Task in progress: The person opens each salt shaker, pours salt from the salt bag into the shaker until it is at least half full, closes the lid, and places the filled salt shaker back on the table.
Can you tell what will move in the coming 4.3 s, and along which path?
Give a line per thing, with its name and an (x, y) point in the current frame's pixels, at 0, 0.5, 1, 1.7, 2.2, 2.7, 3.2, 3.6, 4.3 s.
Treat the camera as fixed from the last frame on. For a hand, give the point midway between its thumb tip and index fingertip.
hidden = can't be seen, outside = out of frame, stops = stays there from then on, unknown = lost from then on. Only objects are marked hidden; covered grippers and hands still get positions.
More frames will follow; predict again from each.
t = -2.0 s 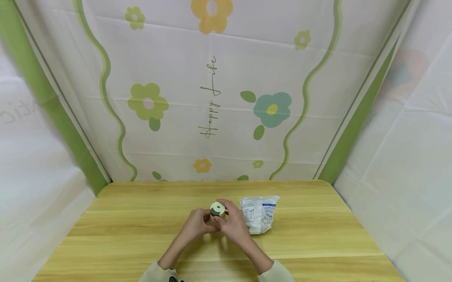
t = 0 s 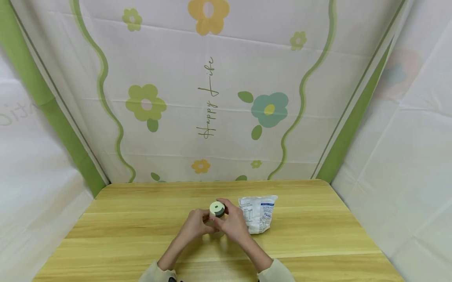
pale green salt shaker lid with dark tab: (217, 210) (218, 208) (216, 210) (222, 212) (225, 218) (231, 221) (235, 229) (237, 240) (238, 247)
right hand: (213, 211) (214, 209) (212, 213) (217, 215) (221, 221) (227, 223) (232, 233) (234, 243) (234, 250)

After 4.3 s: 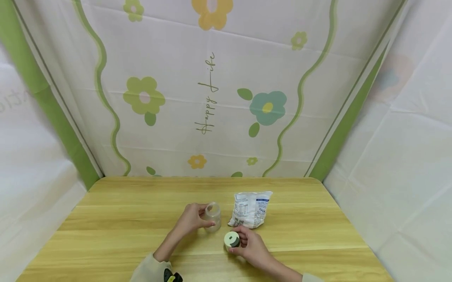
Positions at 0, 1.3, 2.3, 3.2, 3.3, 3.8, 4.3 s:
right hand: (229, 244) (235, 244) (258, 235) (265, 218) (264, 217) (258, 215) (254, 217)

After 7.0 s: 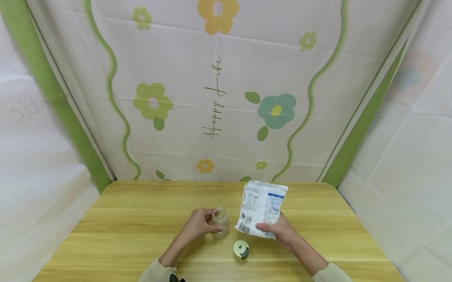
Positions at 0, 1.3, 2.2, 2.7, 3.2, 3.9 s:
white and blue salt bag: (261, 209) (255, 210) (251, 210) (249, 211) stops

